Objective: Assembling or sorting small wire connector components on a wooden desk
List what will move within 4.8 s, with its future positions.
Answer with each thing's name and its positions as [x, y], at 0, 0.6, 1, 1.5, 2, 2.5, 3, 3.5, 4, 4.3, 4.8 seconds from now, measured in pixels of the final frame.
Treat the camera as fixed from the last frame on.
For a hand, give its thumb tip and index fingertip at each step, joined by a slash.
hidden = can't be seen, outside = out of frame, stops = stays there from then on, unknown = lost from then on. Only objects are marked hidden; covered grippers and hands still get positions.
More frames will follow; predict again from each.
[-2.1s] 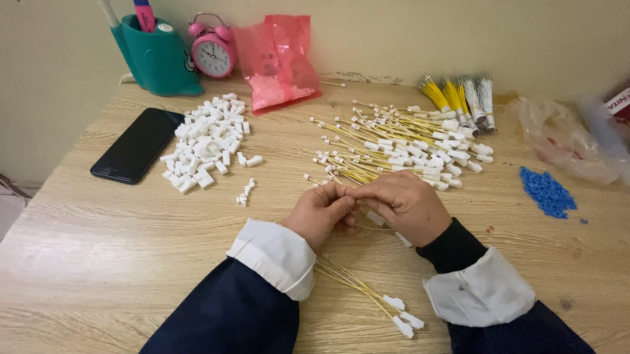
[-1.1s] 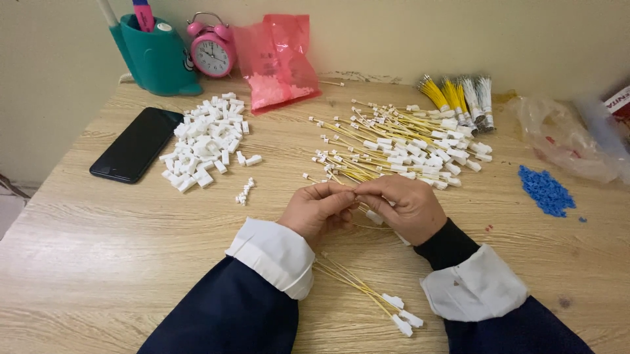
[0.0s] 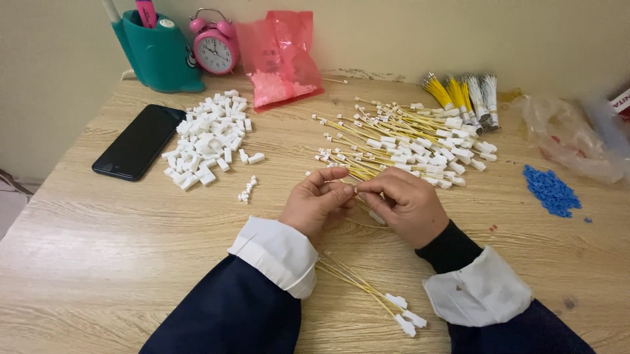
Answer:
yellow wire with white connectors: [377, 208] [375, 209] [381, 204] [371, 200] [365, 198] [372, 196] [374, 196] [384, 206] hidden hidden hidden
yellow wire with white connectors: [374, 290] [374, 290] [374, 290] [374, 290] [374, 290] [374, 290] [374, 290] [373, 290] [384, 223] [392, 211] [391, 208]
left hand: [352, 191]/[345, 175] [352, 193]/[344, 176] [352, 192]/[343, 174] [343, 183]/[337, 166] [336, 182]/[336, 173] [346, 188]/[350, 187] [343, 190]/[346, 181] [336, 181]/[331, 168] [351, 182]/[360, 193] [358, 201]/[363, 198] [349, 205]/[349, 195]
right hand: [362, 188]/[354, 183] [362, 192]/[352, 186] [363, 193]/[357, 186] [367, 188]/[360, 185] [359, 217]/[369, 215] [375, 198]/[377, 194] [375, 191]/[373, 191] [351, 278]/[362, 271] [374, 225]/[377, 220] [382, 216]/[385, 211] [504, 195]/[502, 188]

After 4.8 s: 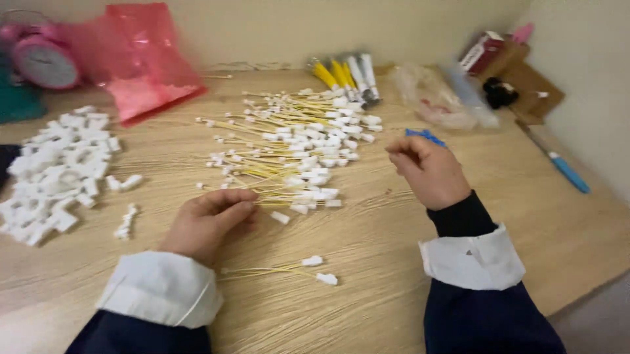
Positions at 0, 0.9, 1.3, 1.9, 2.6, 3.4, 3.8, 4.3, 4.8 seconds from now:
left hand: [252, 207]/[252, 196] [254, 209]/[256, 198] [257, 204]/[260, 196] [262, 202]/[263, 200] [256, 200]/[258, 199] [253, 197]/[255, 188] [254, 199]/[252, 183] [255, 200]/[253, 183] [252, 199]/[248, 180]
right hand: [389, 161]/[387, 155] [389, 189]/[389, 190] [336, 197]/[336, 192] [264, 200]/[231, 182] [259, 200]/[251, 192] [263, 201]/[257, 196] [260, 202]/[256, 199] [257, 203]/[249, 205] [261, 199]/[253, 193]

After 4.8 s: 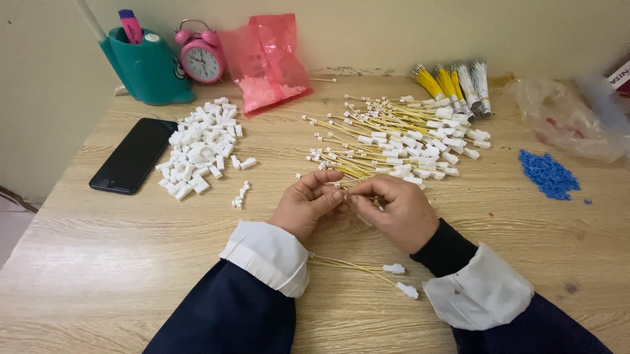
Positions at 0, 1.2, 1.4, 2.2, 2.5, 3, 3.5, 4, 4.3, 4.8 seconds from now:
yellow wire with white connectors: [357, 265] [364, 262] [367, 232] [385, 200] [382, 199] [379, 201] [382, 203] [377, 196] [371, 193] [369, 194]
left hand: [342, 196]/[341, 178] [333, 181]/[331, 171] [326, 174]/[334, 172] [336, 187]/[343, 182] [331, 187]/[332, 185] [330, 186]/[333, 184] [334, 187]/[336, 184] [347, 191]/[348, 185] [345, 190]/[348, 187] [344, 190]/[348, 191]
right hand: [355, 197]/[349, 191] [386, 265]/[390, 258] [406, 240]/[403, 230] [429, 209]/[423, 218] [445, 198]/[438, 193] [509, 215]/[509, 210] [492, 211]/[491, 211] [363, 179]/[362, 179] [351, 184]/[358, 184] [346, 184]/[352, 184]

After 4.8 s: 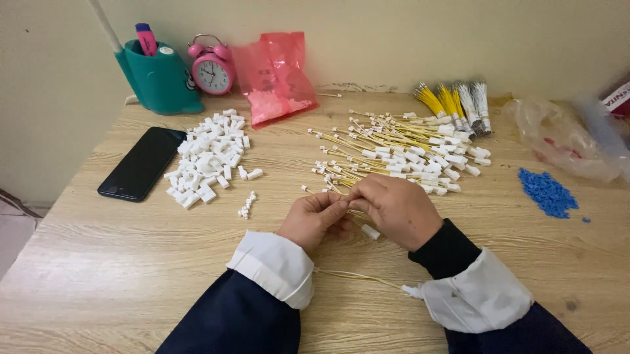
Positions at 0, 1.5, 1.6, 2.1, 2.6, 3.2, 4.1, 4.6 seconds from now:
left hand: [347, 204]/[350, 205] [343, 201]/[346, 196] [344, 201]/[347, 196] [340, 194]/[338, 181] [339, 194]/[337, 180] [339, 192]/[335, 178] [343, 197]/[338, 180] [343, 196]/[338, 179]
right hand: [350, 199]/[356, 199] [348, 197]/[341, 191] [347, 196]/[340, 190] [349, 199]/[345, 193] [347, 197]/[340, 195] [347, 194]/[343, 191] [350, 201]/[342, 200] [351, 203]/[345, 196]

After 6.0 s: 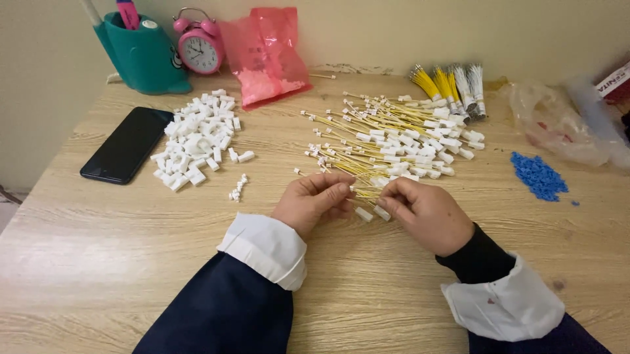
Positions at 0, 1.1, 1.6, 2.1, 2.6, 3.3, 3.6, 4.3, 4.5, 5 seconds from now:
yellow wire with white connectors: [386, 200] hidden hidden [385, 214] [388, 203] [379, 193] [378, 194] [379, 197] stops
right hand: [384, 200]/[382, 201] [558, 124]/[555, 128] [550, 123]/[550, 125] [563, 103]/[561, 100] [378, 178]/[374, 179] [362, 188]/[354, 176] [362, 190]/[352, 176] [361, 191]/[354, 186] stops

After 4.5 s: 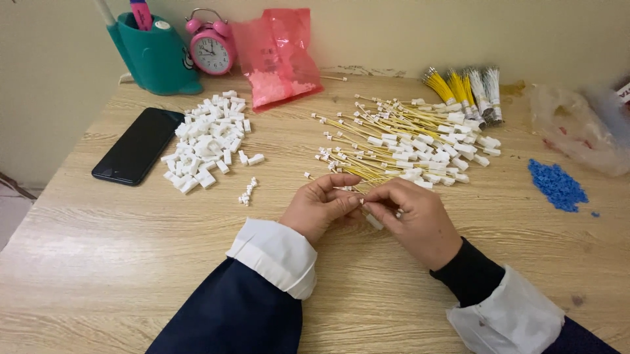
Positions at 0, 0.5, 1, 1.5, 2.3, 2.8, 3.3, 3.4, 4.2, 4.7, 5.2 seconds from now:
pile of yellow wires with white connectors: [409, 144] [409, 144] [409, 144] [409, 144] [409, 144] [409, 144] [409, 144] [409, 144] [409, 144] [409, 144] [396, 161]
left hand: [359, 201]/[358, 181] [358, 201]/[357, 181] [356, 200]/[355, 181] [356, 200]/[354, 182] [357, 201]/[353, 184] [356, 199]/[352, 182] [360, 200]/[355, 178] [359, 200]/[355, 177] [338, 183]/[336, 167] [378, 236]/[364, 224] [384, 210]/[358, 180]
right hand: [369, 202]/[363, 196] [369, 204]/[364, 197] [373, 204]/[369, 199] [371, 208]/[371, 207] [367, 204]/[362, 202] [370, 205]/[365, 196] [366, 206]/[361, 196] [370, 204]/[363, 196] [413, 172]/[405, 158] [437, 105]/[422, 104] [411, 115]/[411, 107]

